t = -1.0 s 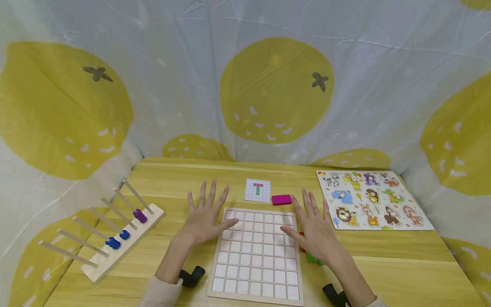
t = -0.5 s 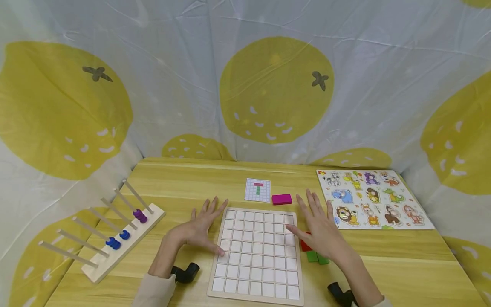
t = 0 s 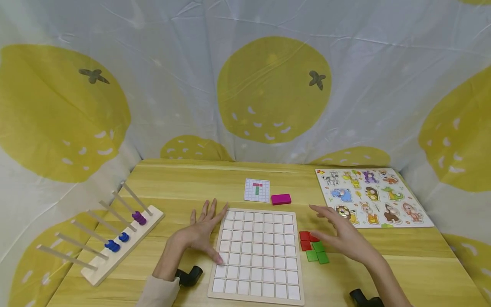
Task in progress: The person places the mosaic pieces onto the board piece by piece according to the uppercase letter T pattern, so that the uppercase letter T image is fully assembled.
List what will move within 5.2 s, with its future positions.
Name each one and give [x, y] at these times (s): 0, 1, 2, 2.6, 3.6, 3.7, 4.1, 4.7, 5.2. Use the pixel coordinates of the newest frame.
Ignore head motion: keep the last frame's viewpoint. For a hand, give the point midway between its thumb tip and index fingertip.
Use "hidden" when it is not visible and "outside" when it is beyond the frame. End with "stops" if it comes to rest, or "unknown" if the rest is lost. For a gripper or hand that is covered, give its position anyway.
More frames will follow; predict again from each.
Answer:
red square mosaic tile: [313, 237] [313, 235] [312, 230] [314, 231] [269, 226] stops
right hand: [305, 219] [308, 237] [306, 232] [309, 233] [264, 228] stops

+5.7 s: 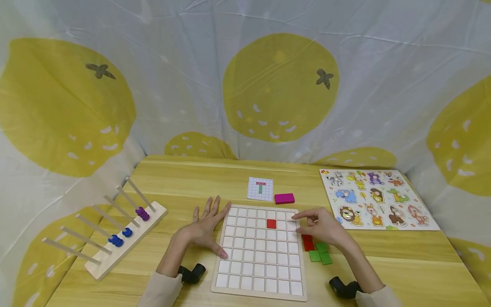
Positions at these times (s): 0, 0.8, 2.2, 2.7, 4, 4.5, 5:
red square mosaic tile: [306, 237] [306, 237] [310, 228] [302, 222] [262, 223] stops
right hand: [289, 226] [303, 236] [308, 230] [298, 225] [258, 226] [257, 225] [280, 227]

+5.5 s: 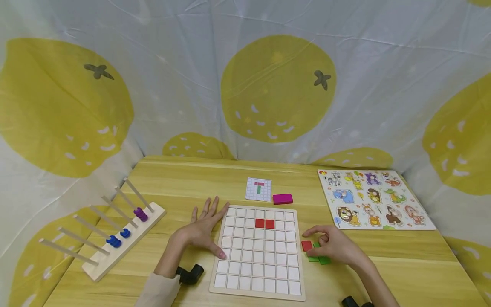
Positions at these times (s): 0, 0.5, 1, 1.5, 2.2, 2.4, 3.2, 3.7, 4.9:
red square mosaic tile: [307, 246] [307, 246] [307, 242] [307, 230] [309, 230] [309, 230] [289, 218] [253, 220] [250, 222]
right hand: [300, 246] [299, 247] [298, 244] [299, 233] [303, 231] [304, 232] [285, 221] [250, 223] [246, 225]

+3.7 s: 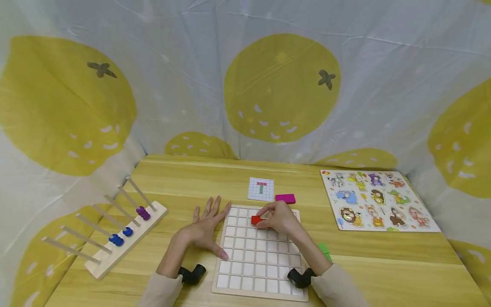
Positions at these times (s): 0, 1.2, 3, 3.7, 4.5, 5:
green square mosaic tile: [314, 256] [314, 256] [314, 256] [311, 243] [266, 233] [261, 233]
right hand: [252, 223] [248, 225] [309, 257] [306, 247] [263, 237] [258, 237]

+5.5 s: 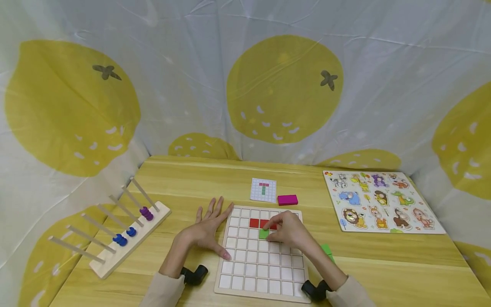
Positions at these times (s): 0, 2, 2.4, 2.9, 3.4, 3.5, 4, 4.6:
green square mosaic tile: [326, 249] [326, 249] [326, 249] [320, 241] [320, 240] [320, 239] [318, 232] [273, 243]
right hand: [260, 237] [320, 249] [320, 247] [316, 242] [316, 241] [316, 241] [314, 236] [270, 245]

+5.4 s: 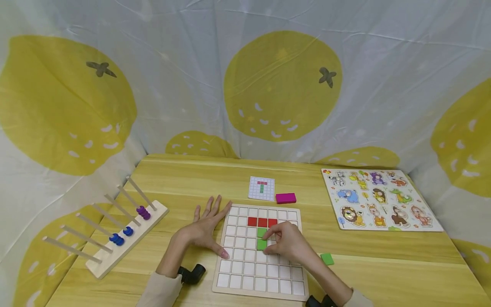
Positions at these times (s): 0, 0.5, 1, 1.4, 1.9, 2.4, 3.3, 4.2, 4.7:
right hand: [258, 248] [259, 247] [258, 248] [258, 247] [257, 247] [264, 246] [325, 259] stops

